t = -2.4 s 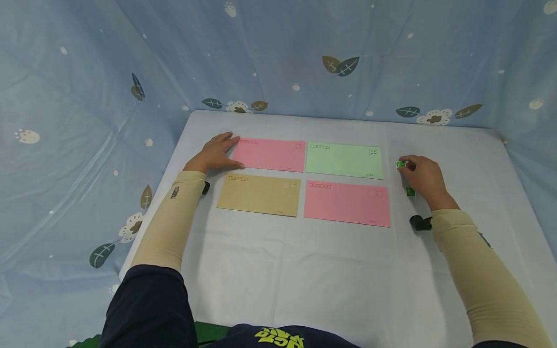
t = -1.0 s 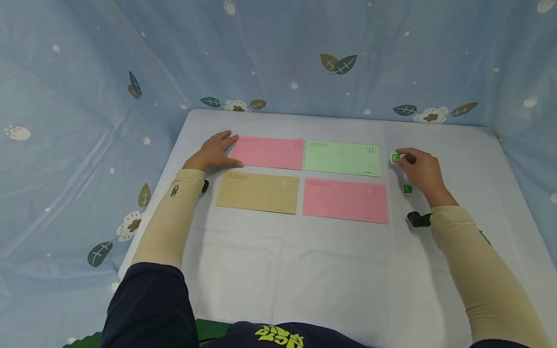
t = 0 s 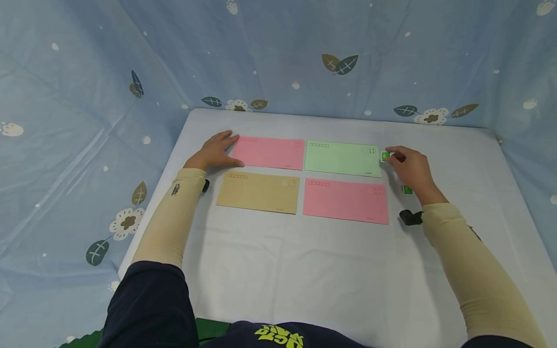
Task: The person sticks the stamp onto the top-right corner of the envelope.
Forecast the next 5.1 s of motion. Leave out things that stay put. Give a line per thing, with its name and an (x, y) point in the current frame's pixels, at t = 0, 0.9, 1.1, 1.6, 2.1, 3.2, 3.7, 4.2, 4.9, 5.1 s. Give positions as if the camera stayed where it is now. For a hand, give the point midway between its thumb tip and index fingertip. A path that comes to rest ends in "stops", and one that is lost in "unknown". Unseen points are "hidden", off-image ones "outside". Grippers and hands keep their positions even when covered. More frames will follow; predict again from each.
green postage stamp: (386, 156) (377, 154) (375, 154) (370, 153) (367, 153) (354, 151) (347, 150) (340, 150) (333, 151) (330, 151)
right hand: (389, 154) (380, 152) (377, 152) (373, 150) (369, 150) (355, 149) (348, 147) (342, 147) (333, 148) (331, 149)

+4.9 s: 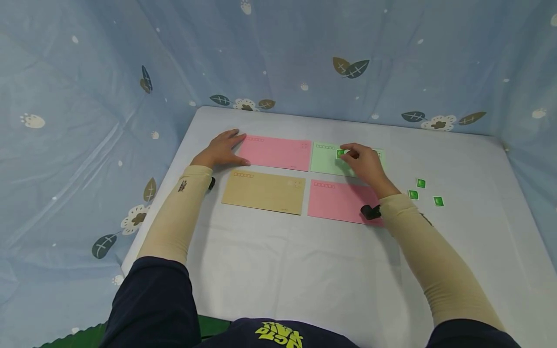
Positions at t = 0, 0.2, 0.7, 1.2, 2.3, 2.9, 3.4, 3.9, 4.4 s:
green postage stamp: (340, 154) (337, 153) (332, 152) (325, 152) (311, 150) (305, 149) (302, 148) stops
right hand: (341, 151) (338, 151) (331, 151) (325, 150) (310, 148) (304, 147) (303, 146) (300, 145) (298, 145)

